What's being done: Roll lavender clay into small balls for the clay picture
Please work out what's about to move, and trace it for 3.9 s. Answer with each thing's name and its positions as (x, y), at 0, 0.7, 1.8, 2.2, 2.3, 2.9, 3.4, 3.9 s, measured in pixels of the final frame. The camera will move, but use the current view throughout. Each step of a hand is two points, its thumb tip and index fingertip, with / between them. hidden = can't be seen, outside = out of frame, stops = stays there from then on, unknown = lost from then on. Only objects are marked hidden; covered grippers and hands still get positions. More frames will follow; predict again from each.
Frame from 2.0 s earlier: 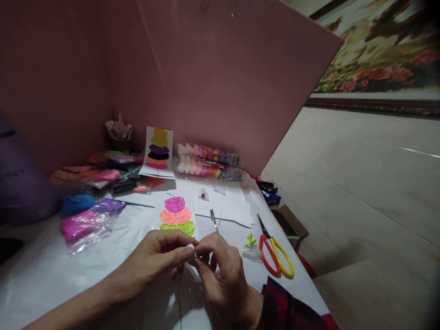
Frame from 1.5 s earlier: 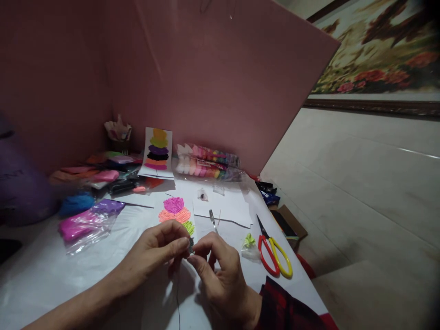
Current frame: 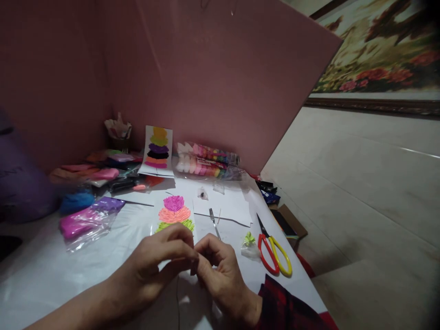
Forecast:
left hand: (188, 253)/(196, 259) (184, 216)/(184, 241) (183, 220)/(181, 234) (188, 234)/(183, 227) (184, 222)/(182, 231) (187, 228)/(181, 233) (189, 238)/(185, 226) (189, 234)/(189, 221)
right hand: (191, 254)/(195, 264) (192, 258)/(191, 269) (191, 267)/(189, 277) (189, 271)/(187, 279) (189, 272)/(187, 279) (184, 285)/(180, 288) (182, 291)/(178, 292) (182, 293)/(179, 294)

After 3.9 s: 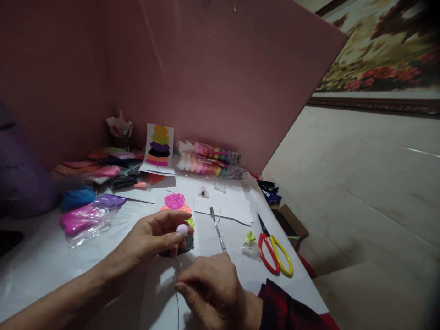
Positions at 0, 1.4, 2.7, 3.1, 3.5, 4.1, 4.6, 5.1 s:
small lavender clay ball: (182, 230) (174, 224) (175, 224) (175, 219) (177, 224) (180, 226) (179, 220) (176, 220)
left hand: (189, 232)/(189, 218) (185, 225)/(182, 216) (186, 226)/(183, 217) (180, 211)/(180, 231) (186, 225)/(183, 222) (188, 228)/(187, 220) (184, 215)/(180, 236) (184, 220)/(177, 228)
right hand: (181, 290)/(178, 291) (179, 298)/(177, 296) (178, 297)/(178, 297) (178, 301)/(177, 299) (178, 298)/(180, 299) (178, 300)/(176, 299) (179, 288)/(180, 292) (189, 261)/(188, 267)

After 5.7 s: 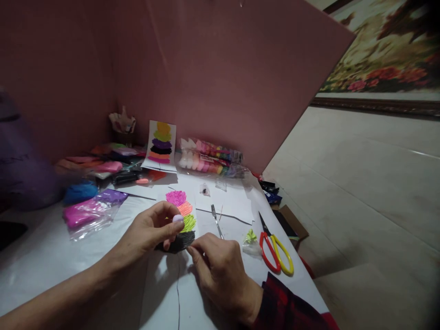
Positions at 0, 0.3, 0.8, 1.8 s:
left hand: (187, 218)/(179, 222) (187, 214)/(189, 215) (184, 209)/(181, 229) (189, 223)/(183, 220)

